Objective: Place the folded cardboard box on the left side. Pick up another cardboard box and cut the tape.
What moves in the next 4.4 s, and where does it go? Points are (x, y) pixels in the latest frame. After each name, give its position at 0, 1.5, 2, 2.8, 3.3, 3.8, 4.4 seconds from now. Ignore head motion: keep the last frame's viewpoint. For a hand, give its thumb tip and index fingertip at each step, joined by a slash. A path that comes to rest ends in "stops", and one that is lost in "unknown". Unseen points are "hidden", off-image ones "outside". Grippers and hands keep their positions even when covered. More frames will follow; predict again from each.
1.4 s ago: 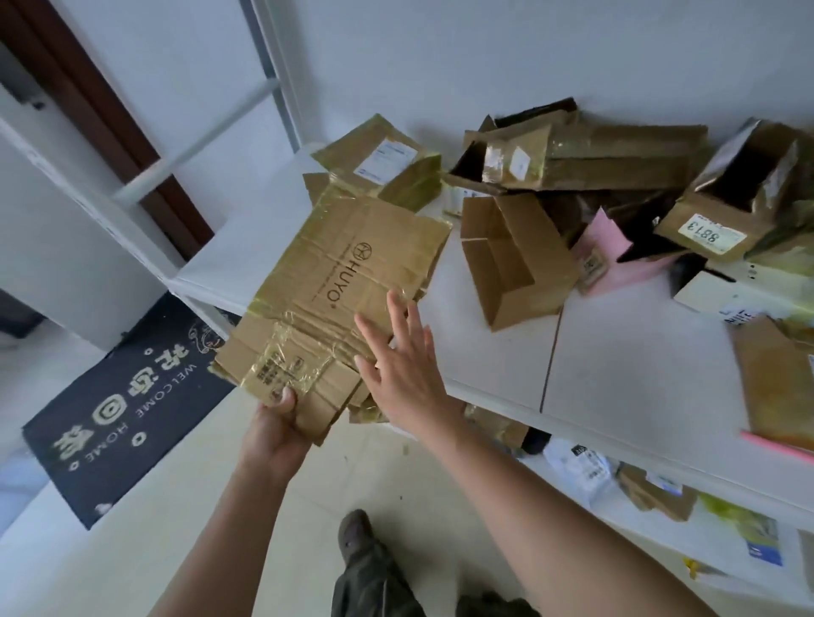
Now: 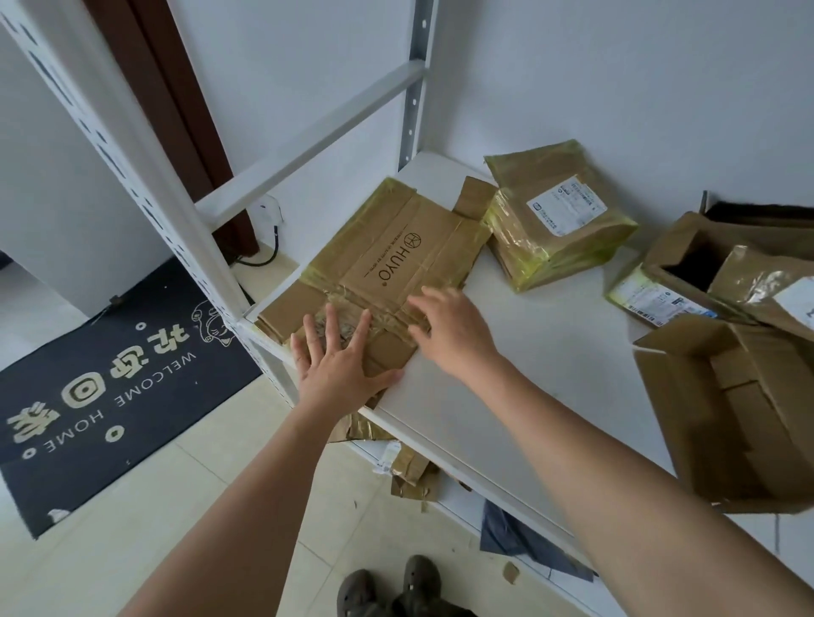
flattened HUYO cardboard box: (379, 277) (370, 261) stops
yellow-taped cardboard box: (553, 216) (522, 344) (542, 458) outside outside outside outside
left hand: (403, 369)/(365, 307) (504, 383)/(481, 317) (495, 504)/(506, 422) outside outside outside outside
right hand: (409, 322)/(407, 289) (616, 387)/(583, 385) (631, 556)/(625, 477) outside outside outside outside

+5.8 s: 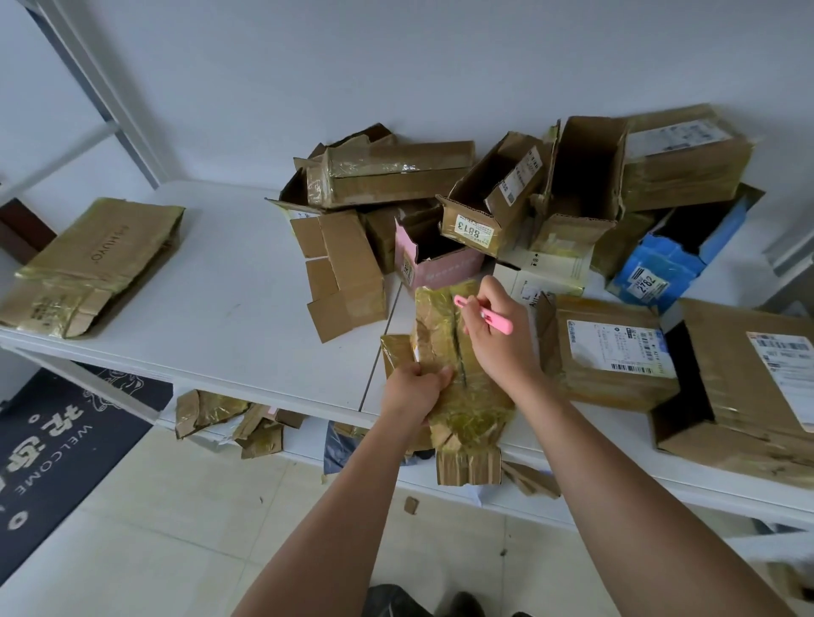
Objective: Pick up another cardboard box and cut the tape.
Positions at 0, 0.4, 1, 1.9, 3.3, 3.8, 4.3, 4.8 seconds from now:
yellow-taped cardboard box: (458, 379) (448, 377) (451, 382) (481, 389) (493, 410) stops
pink utility knife: (486, 315) (493, 366) (535, 421) (589, 439) (668, 420) (634, 425) (625, 417) (650, 467)
left hand: (448, 362)/(440, 369) (442, 364)/(439, 373) (442, 368)/(439, 380) (478, 384)/(473, 400) (527, 368)/(493, 335) (523, 366)/(489, 331) stops
right hand: (471, 299)/(479, 314) (477, 352)/(488, 370) (524, 402)/(542, 428) (569, 426)/(597, 446) (665, 389)/(656, 397) (625, 393)/(624, 399) (614, 389)/(615, 404) (633, 431)/(639, 457)

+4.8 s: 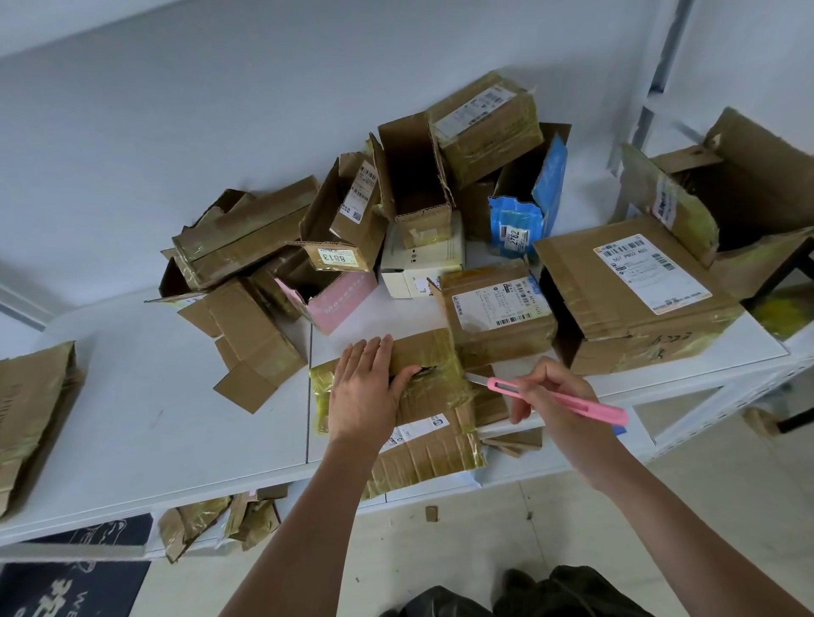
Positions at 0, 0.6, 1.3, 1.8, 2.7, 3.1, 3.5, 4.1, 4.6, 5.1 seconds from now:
yellow-taped cardboard box: (404, 411) (404, 411) (405, 411) (406, 431) (390, 415) (376, 409) (362, 400) (363, 406) (362, 401) (355, 404)
pink utility knife: (556, 399) (548, 388) (557, 381) (559, 363) (486, 416) (473, 365) (463, 356) (445, 370) (472, 386) (469, 393)
small brown box with white and blue label: (497, 312) (497, 312) (497, 312) (497, 312) (497, 312) (497, 312) (497, 312) (461, 322) stops
left hand: (414, 363)/(383, 338) (412, 362)/(383, 340) (415, 361)/(384, 338) (381, 349)/(350, 369) (339, 370)/(310, 376) (318, 378)/(286, 395) (316, 387)/(270, 376) (339, 383)/(332, 365) (338, 380)/(333, 363) (327, 382)/(329, 394)
right hand: (514, 381)/(523, 402) (511, 372)/(517, 389) (514, 366)/(524, 385) (519, 347)/(520, 360) (464, 388)/(462, 393) (452, 338)/(451, 342) (446, 331)/(446, 336) (426, 347)/(426, 356) (446, 364)/(450, 377) (441, 371)/(449, 390)

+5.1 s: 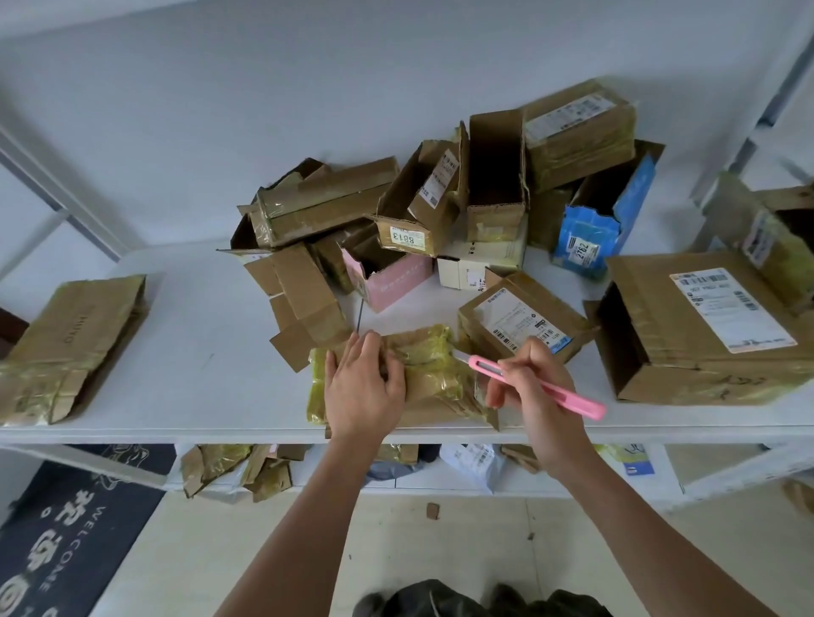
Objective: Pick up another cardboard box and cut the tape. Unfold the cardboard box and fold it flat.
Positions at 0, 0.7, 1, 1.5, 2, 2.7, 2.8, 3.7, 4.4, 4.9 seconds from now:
yellow-taped cardboard box: (407, 379) (408, 378) (410, 376) (411, 379) (412, 378) (413, 381) (412, 381) (402, 384) (409, 363) (392, 360)
pink utility knife: (535, 387) (548, 395) (536, 364) (549, 362) (548, 364) (592, 341) (565, 335) (561, 320) stops
left hand: (385, 353)/(383, 365) (385, 355)/(384, 364) (386, 357)/(385, 365) (386, 360)/(386, 367) (384, 359)/(383, 365) (386, 364)/(384, 367) (387, 364)/(385, 368) (379, 367)/(361, 352) (390, 351)/(350, 343) (368, 370)/(348, 361)
right hand: (502, 363)/(511, 382) (513, 376)/(524, 395) (502, 347)/(506, 360) (511, 344)/(515, 359) (507, 345)/(515, 360) (559, 316)/(556, 318) (539, 322)/(547, 308) (401, 373)/(405, 341) (411, 363)/(445, 325) (387, 374)/(421, 342)

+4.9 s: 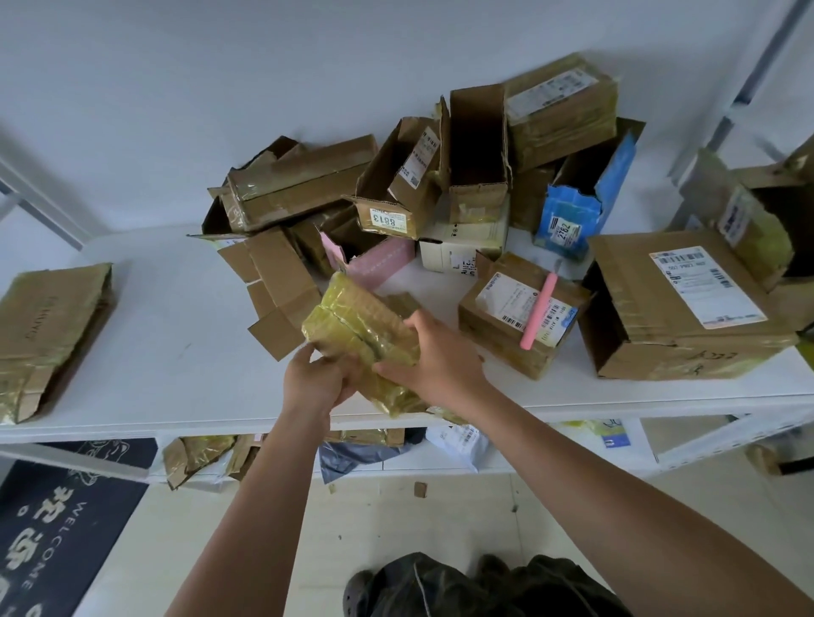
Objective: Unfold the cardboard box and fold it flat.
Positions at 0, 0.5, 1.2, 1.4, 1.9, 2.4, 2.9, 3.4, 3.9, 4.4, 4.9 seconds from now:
yellow-taped cardboard box: (375, 346) (372, 354) (398, 302) (408, 295) (422, 301) (417, 305) (416, 321) (414, 324) (411, 354) (407, 330) (387, 327)
left hand: (351, 357)/(330, 348) (357, 346)/(336, 341) (375, 329)/(358, 293) (386, 323)/(371, 278) (382, 317)/(365, 276) (374, 327)/(356, 286) (414, 342)/(353, 287) (344, 349)/(368, 337) (336, 353)/(371, 340) (356, 326)/(270, 301) (318, 390)/(313, 358)
right hand: (371, 361)/(404, 327) (363, 361)/(399, 337) (389, 307)/(436, 263) (411, 309)/(444, 265) (464, 313)/(447, 302) (458, 304)/(451, 267) (456, 324)/(440, 301) (468, 316)/(506, 253) (449, 328)/(466, 260) (498, 268)/(501, 321) (466, 292)/(474, 328)

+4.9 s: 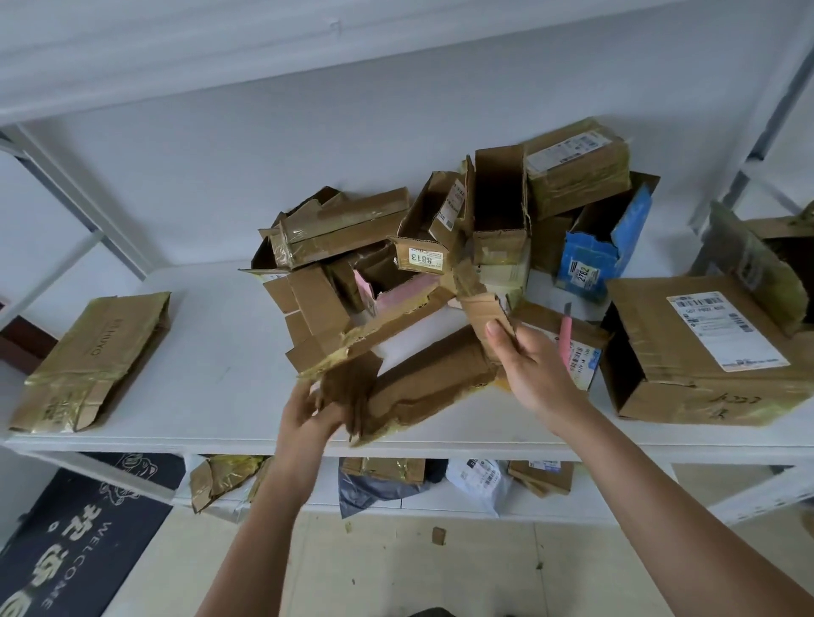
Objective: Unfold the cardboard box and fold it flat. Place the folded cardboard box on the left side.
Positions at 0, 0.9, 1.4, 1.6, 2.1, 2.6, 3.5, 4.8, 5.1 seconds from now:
yellow-taped cardboard box: (413, 354) (390, 447) (393, 446) (393, 446) (290, 429) (124, 428) (67, 356) (98, 364) (66, 357)
left hand: (348, 409)/(345, 380) (333, 471)/(334, 470) (337, 447)/(339, 465) (338, 445)/(340, 462) (213, 452)/(230, 484) (74, 500)/(71, 478) (67, 391)/(38, 383) (107, 395)/(79, 373) (97, 393)/(110, 373)
right hand: (485, 324)/(492, 357) (420, 448)/(423, 407) (422, 452)/(428, 410) (422, 454)/(430, 415) (358, 430)/(369, 413) (182, 402)/(227, 371) (143, 300)/(146, 292) (116, 352)/(125, 332) (178, 358)/(178, 331)

